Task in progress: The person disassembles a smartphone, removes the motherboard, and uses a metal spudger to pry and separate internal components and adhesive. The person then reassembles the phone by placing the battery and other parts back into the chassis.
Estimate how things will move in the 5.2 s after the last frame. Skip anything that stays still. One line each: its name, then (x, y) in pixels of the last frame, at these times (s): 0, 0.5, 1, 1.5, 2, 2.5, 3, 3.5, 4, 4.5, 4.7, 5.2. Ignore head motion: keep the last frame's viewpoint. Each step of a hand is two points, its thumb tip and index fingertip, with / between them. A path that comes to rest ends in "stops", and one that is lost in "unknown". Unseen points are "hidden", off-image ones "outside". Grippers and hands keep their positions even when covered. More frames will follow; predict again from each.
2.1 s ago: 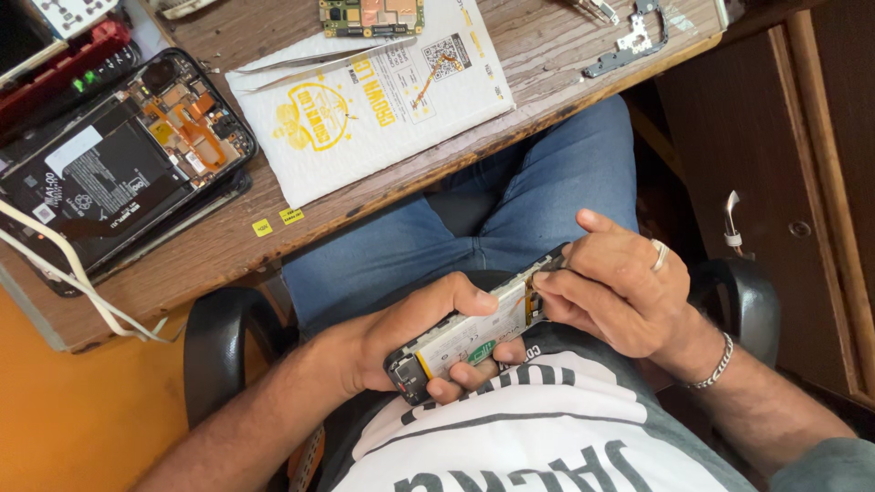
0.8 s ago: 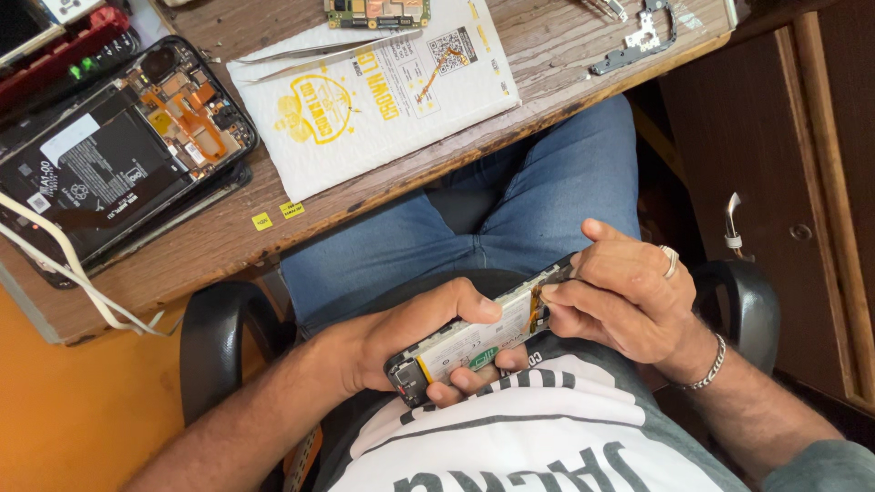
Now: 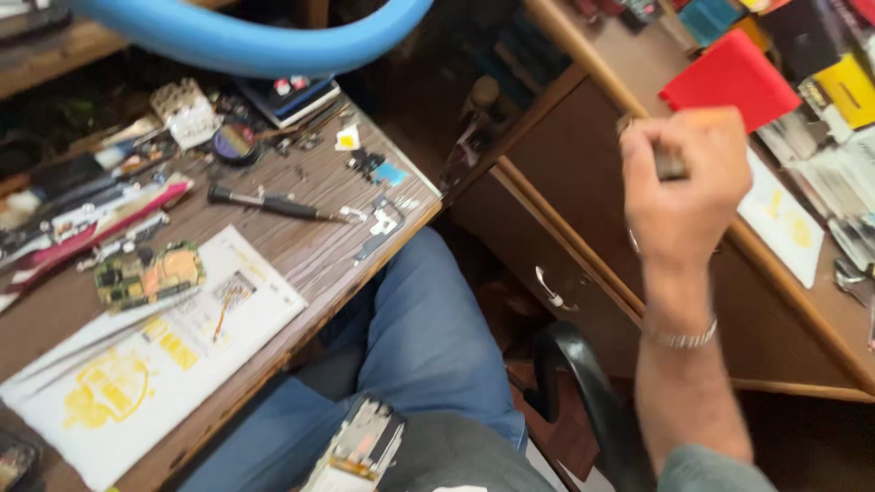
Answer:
thin flat metal pry blade: hidden hidden hidden hidden (435, 400) (432, 249) hidden hidden hidden hidden hidden (419, 403)
small orange flex cable: (223, 314) (223, 314) (223, 314) (223, 314) (223, 314) (223, 314) (223, 314) (254, 324) (235, 332) (212, 341) stops
right hand: (629, 144)/(632, 151) (696, 67)/(698, 57) (596, 106)/(595, 95) (454, 274)/(455, 259) (436, 407)/(440, 378) (446, 243)/(431, 244) (275, 320)/(262, 286) (262, 320)/(250, 305) (241, 335)/(234, 330) (314, 322)/(288, 317) (362, 331)/(348, 302) (432, 402)/(418, 384)

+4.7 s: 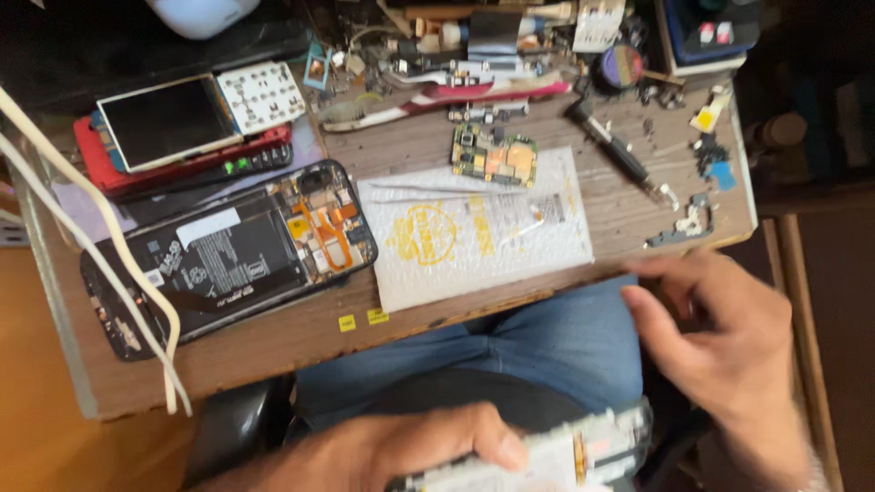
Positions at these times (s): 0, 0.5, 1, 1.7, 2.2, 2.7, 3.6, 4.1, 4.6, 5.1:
opened Vivo phone chassis with white battery: (536, 465) (502, 440) (504, 435) (506, 439) (511, 438) (517, 438) (521, 439) (558, 479) (524, 457) (463, 481)
curved metal tweezers: (444, 191) (444, 191) (444, 191) (444, 191) (444, 191) (444, 191) (444, 191) (444, 191) (441, 187) (661, 329)
thin flat metal pry blade: hidden (641, 388) (573, 385) (566, 382) (557, 378) (562, 382) (568, 386) (638, 231) (604, 224) (563, 216)
left hand: (451, 422)/(492, 455) (492, 392)/(550, 446) (499, 391)/(551, 434) (500, 402)/(548, 440) (501, 399)/(544, 470) (503, 402)/(542, 475) (503, 406)/(543, 475) (542, 472)/outside (508, 477)/outside (477, 471)/(528, 483)
right hand: (626, 290)/(636, 256) (655, 395)/(659, 374) (583, 398)/(601, 386) (584, 404)/(588, 386) (584, 397)/(579, 378) (590, 400)/(583, 382) (596, 403)/(591, 387) (651, 245)/(661, 244) (462, 212)/(463, 175) (617, 349)/(618, 336)

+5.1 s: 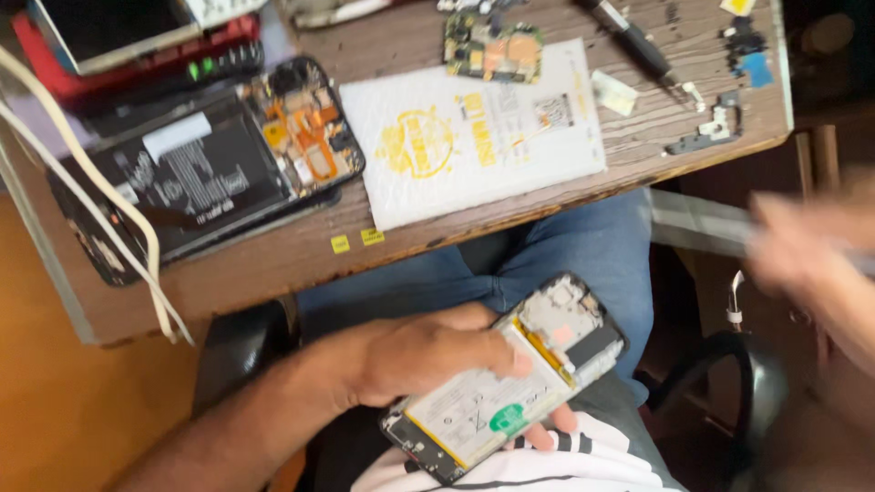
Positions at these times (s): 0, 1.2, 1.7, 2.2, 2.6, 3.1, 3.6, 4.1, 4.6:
opened Vivo phone chassis with white battery: (500, 380) (516, 387) (520, 389) (520, 390) (522, 390) (522, 393) stops
curved metal tweezers: (738, 230) (661, 388) (664, 372) (655, 381) (648, 396) (639, 387) (639, 382) (646, 380) (648, 390)
left hand: (517, 367)/(568, 389) (557, 360)/(580, 410) (558, 359)/(576, 410) (563, 366)/(581, 408) (558, 363)/(585, 398) (560, 368)/(582, 402) (555, 369)/(580, 401) (556, 365)/(581, 395) (557, 370)/(583, 394)
right hand: (683, 251)/(684, 238) (601, 352)/(621, 339) (611, 349)/(630, 333) (609, 353)/(626, 342) (598, 365)/(610, 348) (588, 353)/(609, 352) (586, 351)/(608, 346) (589, 352)/(612, 342) (592, 357)/(613, 350)

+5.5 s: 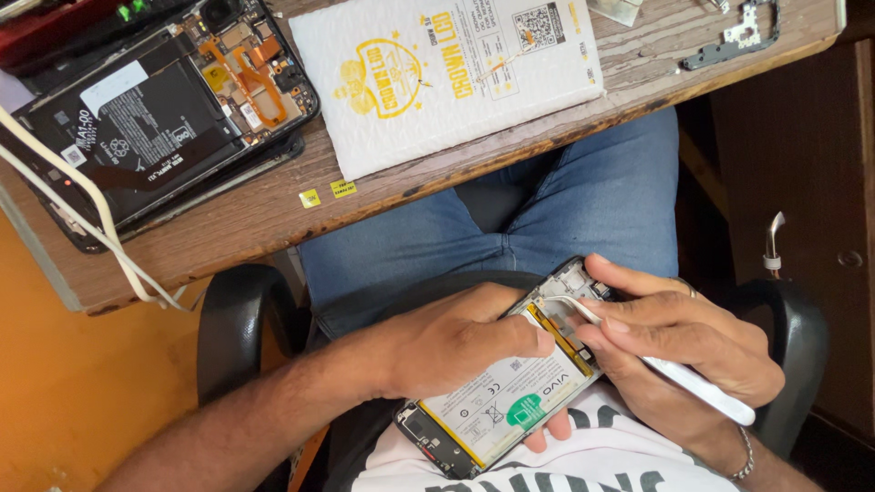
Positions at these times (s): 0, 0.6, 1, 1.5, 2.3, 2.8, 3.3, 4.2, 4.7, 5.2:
opened Vivo phone chassis with white battery: (511, 370) (511, 370) (507, 372) (498, 383) (499, 386) (498, 392) (500, 388) (508, 388) stops
curved metal tweezers: (645, 358) (647, 338) (675, 337) (710, 322) (693, 332) (681, 297) (691, 312) (671, 356) (656, 352) (662, 371)
left hand: (546, 338)/(585, 356) (546, 344)/(576, 369) (547, 348)/(580, 366) (541, 360)/(556, 393) (541, 363)/(553, 397) (539, 368)/(558, 396) (541, 364)/(557, 404) (549, 364)/(561, 401) (550, 365)/(550, 386) (549, 363)/(553, 387)
right hand: (584, 328)/(604, 319) (593, 319)/(610, 311) (616, 322)/(636, 298) (636, 327)/(650, 311) (629, 341)/(615, 313) (616, 346)/(603, 308) (615, 328)/(628, 291) (606, 341)/(622, 326) (606, 340)/(628, 328) (593, 348)/(629, 336)

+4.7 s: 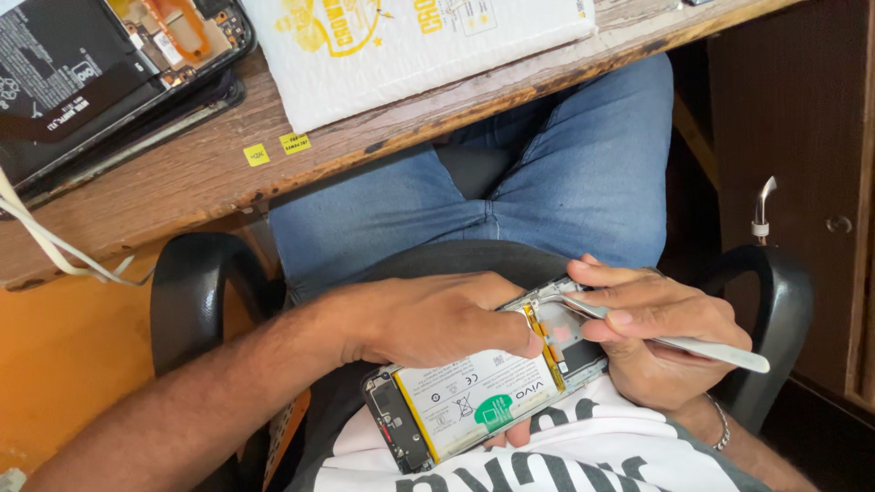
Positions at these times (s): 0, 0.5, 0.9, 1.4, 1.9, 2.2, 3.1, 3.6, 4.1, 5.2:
opened Vivo phone chassis with white battery: (489, 374) (487, 375) (486, 375) (489, 372) (494, 375) (496, 371) (495, 376) (487, 381) (483, 372) (524, 329)
curved metal tweezers: (651, 333) (657, 354) (656, 345) (660, 348) (652, 370) (643, 379) (823, 210) outside outside outside
thin flat metal pry blade: outside outside outside outside outside outside outside outside outside (572, 239)
left hand: (533, 347)/(534, 369) (532, 345)/(537, 370) (534, 346)/(537, 370) (535, 346)/(550, 369) (540, 351)/(551, 375) (539, 345)/(562, 375) (538, 357)/(563, 382) (535, 364)/(552, 382) (526, 346)/(541, 350) (554, 298)/(581, 306)
right hand: (597, 320)/(621, 307) (582, 329)/(622, 316) (580, 322)/(618, 308) (594, 330)/(633, 314) (580, 343)/(625, 325) (565, 347)/(611, 330) (736, 190)/(782, 171) outside outside (647, 259)/(636, 219)

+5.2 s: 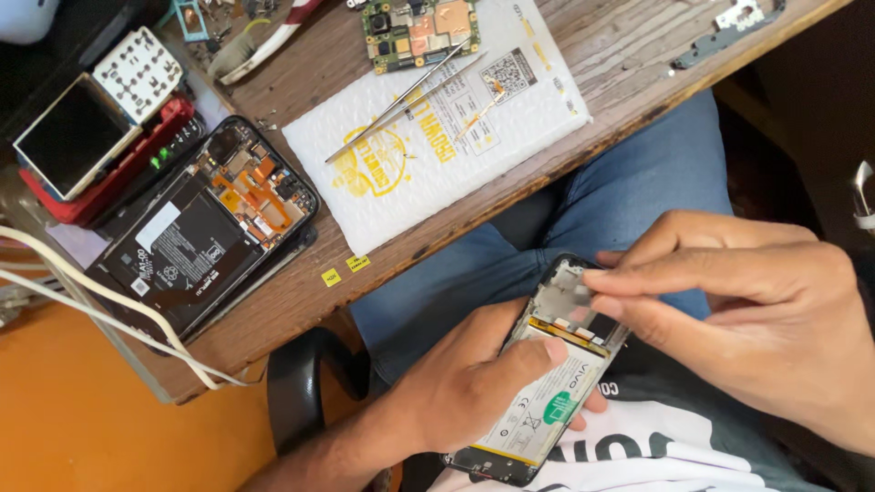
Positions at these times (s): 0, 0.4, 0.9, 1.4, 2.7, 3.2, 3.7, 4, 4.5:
opened Vivo phone chassis with white battery: (540, 372) (537, 370) (538, 371) (541, 388) (543, 383) (526, 393) (523, 390) (526, 392) (510, 394)
thin flat metal pry blade: (576, 284) (551, 292) (552, 295) (556, 308) (560, 313) (555, 319) (553, 317) (548, 329) (530, 323)
left hand: (557, 345)/(591, 344) (554, 339)/(586, 339) (553, 342)/(584, 347) (558, 353)/(587, 363) (568, 364)/(585, 369) (556, 338)/(564, 359) (552, 340)/(558, 350) (544, 351)/(554, 330) (543, 343)/(548, 332)
right hand: (620, 306)/(600, 277) (593, 308)/(581, 283) (586, 309)/(577, 286) (575, 321)/(569, 308) (583, 325)/(569, 308) (592, 323)/(569, 296) (577, 338)/(569, 300) (583, 345)/(572, 309) (559, 325)/(551, 305)

